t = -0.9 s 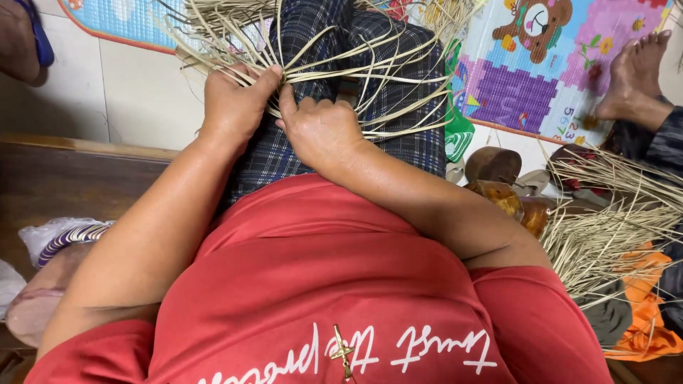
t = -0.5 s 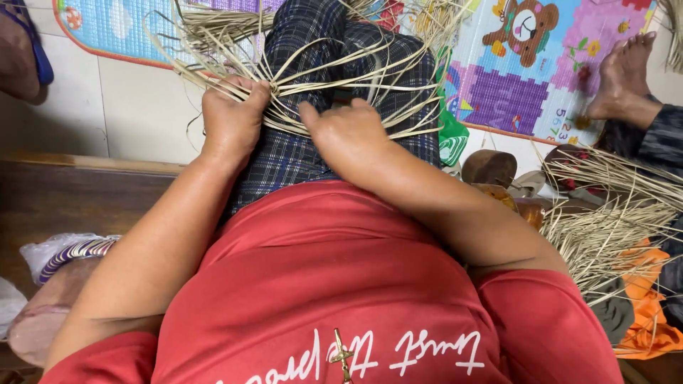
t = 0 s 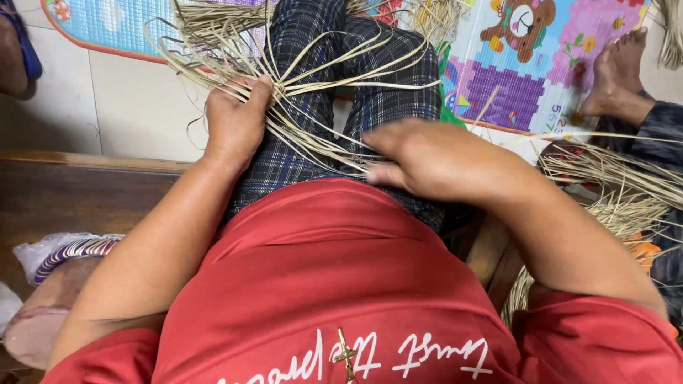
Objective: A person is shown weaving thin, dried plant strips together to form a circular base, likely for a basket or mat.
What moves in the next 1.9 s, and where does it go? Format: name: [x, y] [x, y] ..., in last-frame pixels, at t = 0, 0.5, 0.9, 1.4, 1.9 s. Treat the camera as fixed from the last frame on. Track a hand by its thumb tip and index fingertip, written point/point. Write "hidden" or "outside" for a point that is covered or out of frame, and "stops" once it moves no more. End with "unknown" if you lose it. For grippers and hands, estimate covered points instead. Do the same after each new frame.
left hand: [267, 85]/[271, 91] [267, 85]/[269, 97] [260, 80]/[269, 96] [268, 89]/[273, 97] [266, 99]/[267, 99]
right hand: [371, 171]/[368, 141] [305, 90]/[291, 71] [290, 91]/[293, 86] [289, 93]/[287, 91] [288, 93]/[286, 93]

